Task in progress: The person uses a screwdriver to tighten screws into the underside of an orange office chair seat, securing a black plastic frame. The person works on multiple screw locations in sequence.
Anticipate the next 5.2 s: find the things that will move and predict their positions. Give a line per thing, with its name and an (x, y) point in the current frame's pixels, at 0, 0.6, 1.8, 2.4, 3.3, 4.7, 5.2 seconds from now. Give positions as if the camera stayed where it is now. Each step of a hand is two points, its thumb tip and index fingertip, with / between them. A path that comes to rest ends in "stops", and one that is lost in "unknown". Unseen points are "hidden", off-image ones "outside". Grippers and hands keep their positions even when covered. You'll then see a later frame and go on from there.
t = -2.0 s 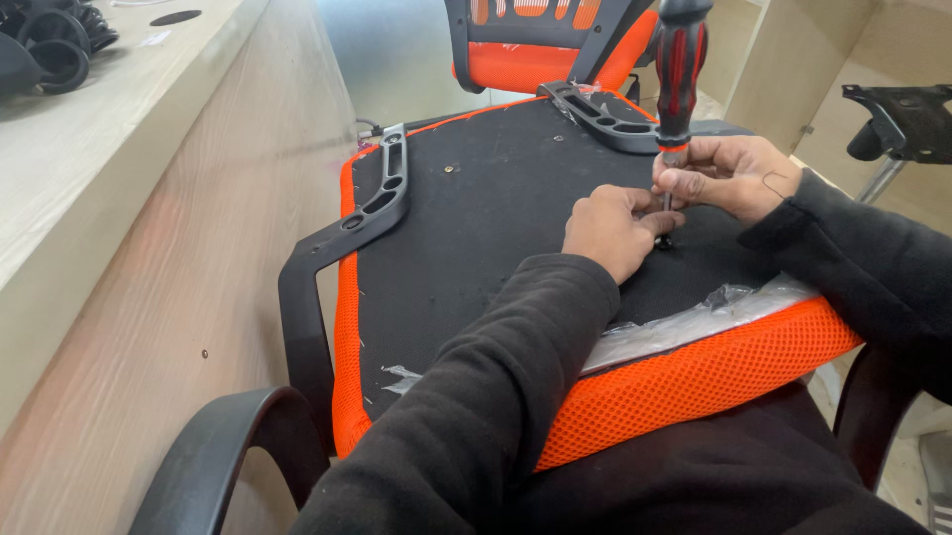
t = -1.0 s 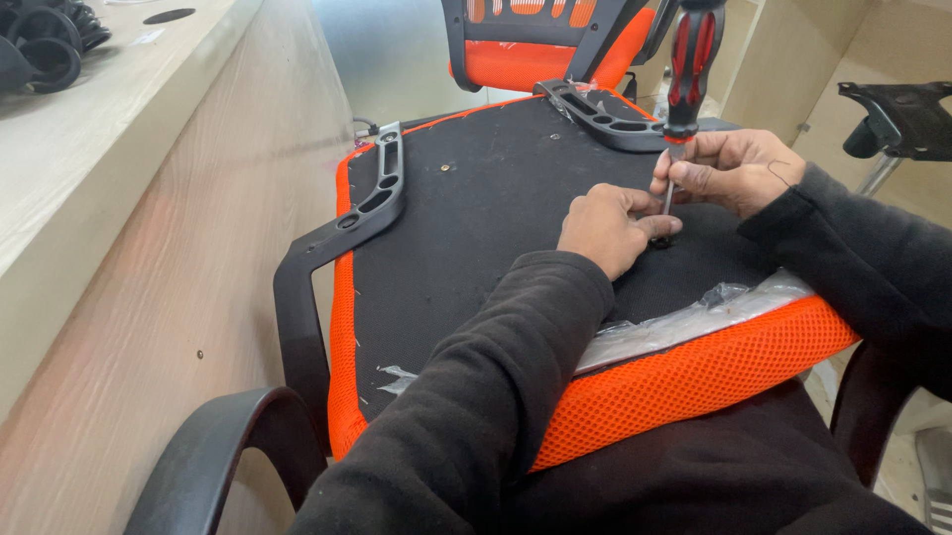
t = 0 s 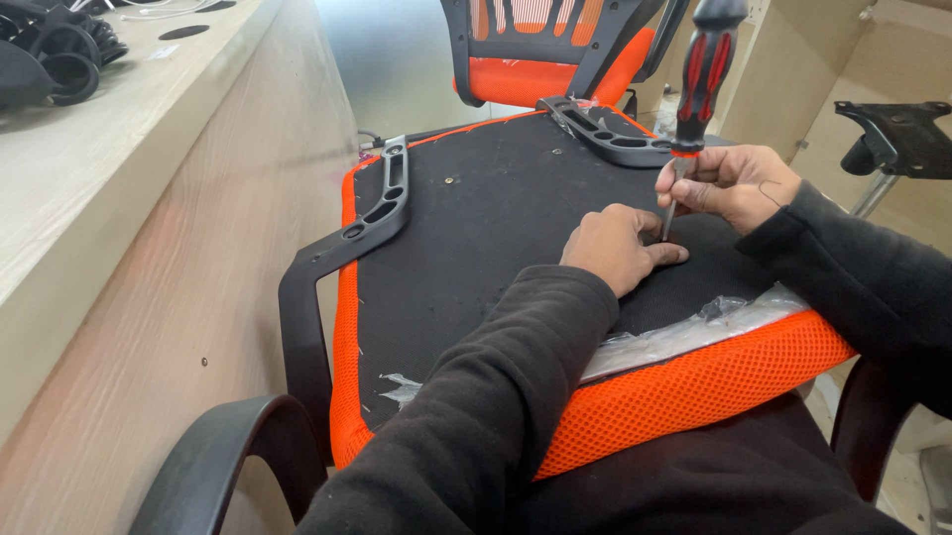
red and black screwdriver: (689, 137) (688, 136) (695, 135) (708, 131) (690, 136) stops
left hand: (685, 257)/(667, 242) (687, 258)/(663, 243) (686, 260)/(671, 243) (684, 260)/(673, 242) (682, 259)/(668, 243) (676, 238)/(664, 224) (678, 243)/(665, 230)
right hand: (680, 189)/(666, 185) (680, 183)/(668, 182) (678, 194)/(679, 180) (681, 186)/(682, 171) (682, 190)/(664, 182) stops

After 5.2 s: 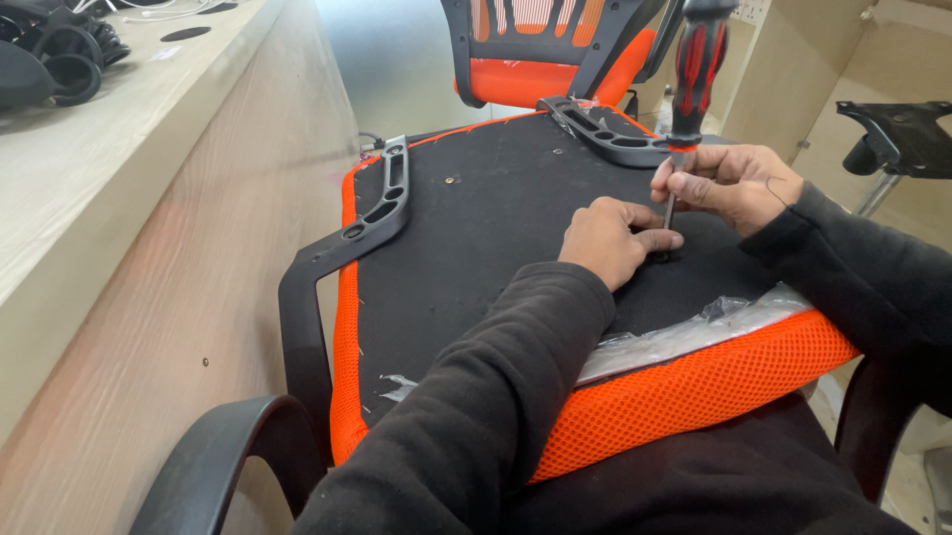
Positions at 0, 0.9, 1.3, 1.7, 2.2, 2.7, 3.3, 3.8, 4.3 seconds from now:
left hand: (679, 243)/(665, 230) (687, 243)/(668, 211) (685, 246)/(669, 234) (681, 237)/(671, 222) (685, 240)/(673, 222) (690, 241)/(671, 220) (684, 236)/(675, 228) (692, 250)/(659, 240) (691, 242)/(666, 234)
right hand: (680, 182)/(663, 181) (682, 183)/(668, 179) (681, 179)/(679, 170) (680, 178)/(665, 177) (684, 175)/(669, 175) (684, 176)/(671, 176) (683, 180)/(670, 173) (679, 185)/(669, 180) (680, 177)/(678, 168)

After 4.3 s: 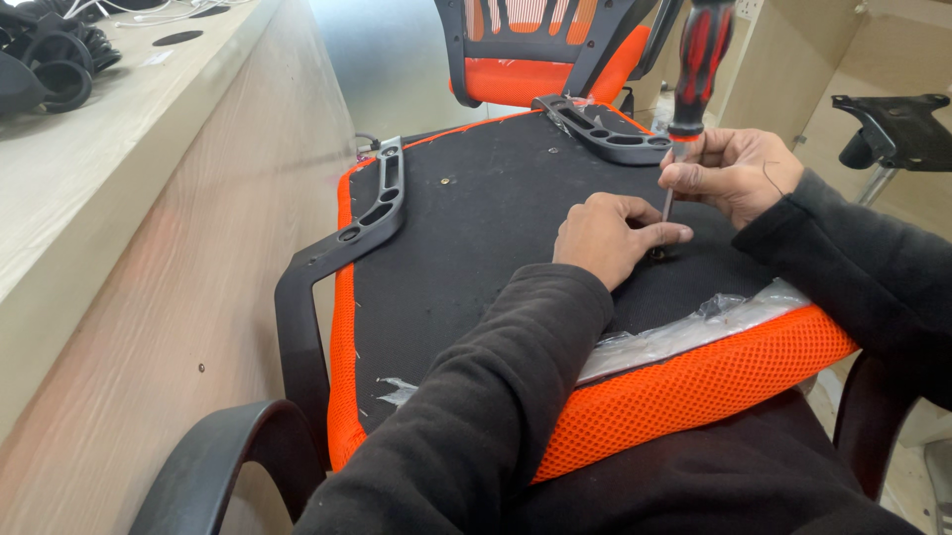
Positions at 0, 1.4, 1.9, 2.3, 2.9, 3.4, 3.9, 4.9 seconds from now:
left hand: (685, 237)/(660, 230) (672, 226)/(674, 209) (682, 230)/(665, 211) (681, 231)/(668, 215) (676, 219)/(663, 206) (686, 223)/(677, 209) (682, 221)/(671, 214) (675, 213)/(674, 204)

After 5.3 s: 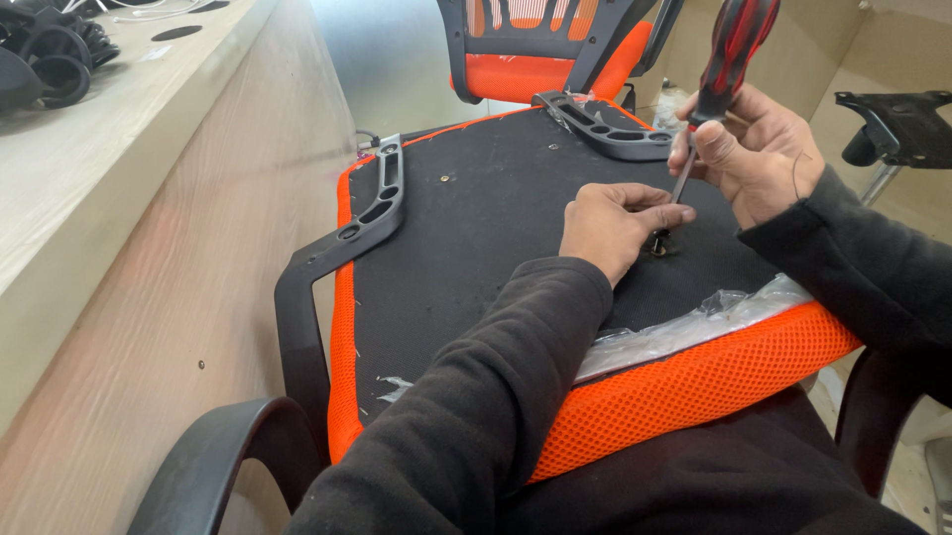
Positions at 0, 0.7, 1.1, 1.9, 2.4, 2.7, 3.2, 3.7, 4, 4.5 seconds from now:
red and black screwdriver: (707, 113) (706, 113) (703, 113) (698, 118) (704, 113) (707, 113) (700, 112) (696, 112) (698, 113) (673, 116)
left hand: (690, 217)/(672, 206) (694, 224)/(669, 211) (685, 214)/(677, 205) (692, 217)/(675, 201) (690, 217)/(672, 206) (694, 218)/(670, 209) (698, 231)/(678, 227) (693, 220)/(684, 215) (692, 206)/(688, 203) (691, 217)/(673, 205)
right hand: (702, 131)/(688, 114) (720, 115)/(698, 100) (723, 113)/(690, 109) (682, 159)/(663, 152) (713, 123)/(693, 100) (719, 117)/(699, 95) (730, 96)/(684, 107) (729, 107)/(699, 101) (736, 100)/(686, 111) (673, 165)/(668, 152)

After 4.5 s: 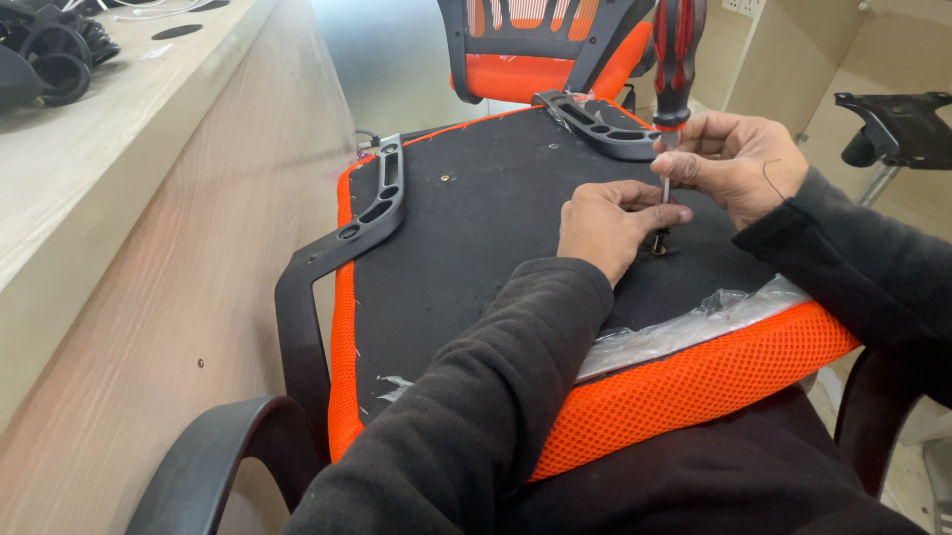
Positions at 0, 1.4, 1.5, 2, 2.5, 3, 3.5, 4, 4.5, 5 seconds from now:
red and black screwdriver: (671, 114) (677, 112) (675, 112) (671, 120) (539, 248) stops
silver screw: hidden hidden hidden (655, 204) (639, 189) (647, 203) (654, 216) (661, 229) hidden hidden
left hand: (689, 215)/(671, 203) (684, 217)/(666, 203) (685, 220)/(666, 207) (667, 215)/(662, 195) (646, 196)/(648, 181) (620, 211)/(603, 135) (622, 216)/(592, 120) (642, 193)/(643, 187) (640, 192)/(642, 187) (623, 176)/(625, 167)
right hand: (671, 163)/(666, 150) (669, 161)/(668, 148) (670, 161)/(672, 149) (676, 165)/(665, 168) (642, 228)/(635, 215) (627, 208)/(607, 183) (630, 222)/(616, 201) (677, 215)/(662, 212) (651, 249)/(646, 238) (630, 254)/(625, 237)

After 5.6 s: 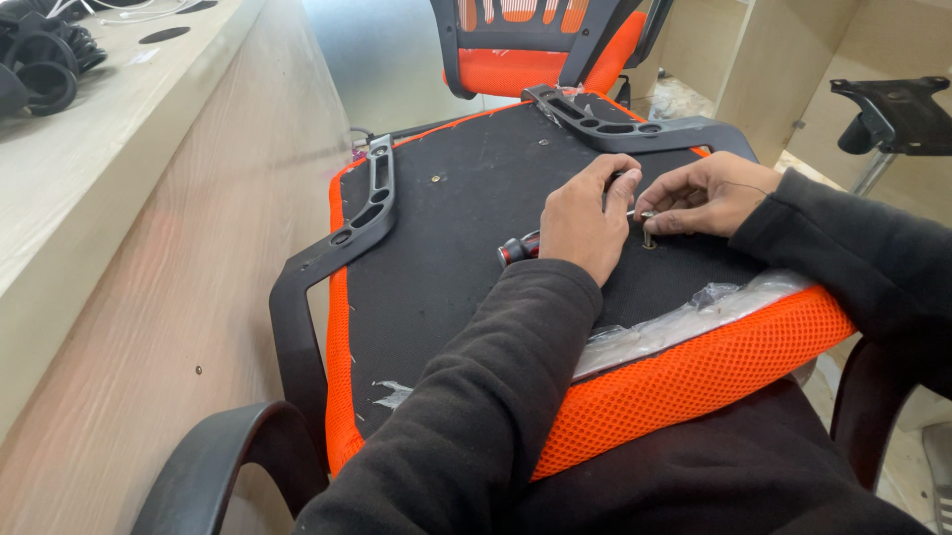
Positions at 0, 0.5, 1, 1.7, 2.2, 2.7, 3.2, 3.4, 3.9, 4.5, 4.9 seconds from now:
red and black screwdriver: (531, 245) (531, 245) (531, 245) (531, 245) (531, 245) (531, 245) (529, 243) (569, 174) (677, 92) (665, 102) (661, 100)
left hand: (633, 174)/(633, 168) (635, 176)/(635, 172) (635, 174)/(636, 168) (639, 174)/(639, 168) (636, 173)/(639, 167) (630, 171)/(635, 163) (610, 164)/(613, 148) (612, 153)/(619, 143) (628, 197)/(633, 200) (647, 219)/(641, 209) (657, 215)/(654, 207)
right hand: (658, 226)/(640, 214) (645, 244)/(653, 229) (649, 239)/(659, 223) (655, 239)/(659, 232) (647, 245)/(656, 230) (652, 235)/(647, 229) (643, 216)/(619, 212) (644, 190)/(636, 183) (666, 141)/(658, 145) (662, 153)/(652, 150) (657, 150)/(639, 150)

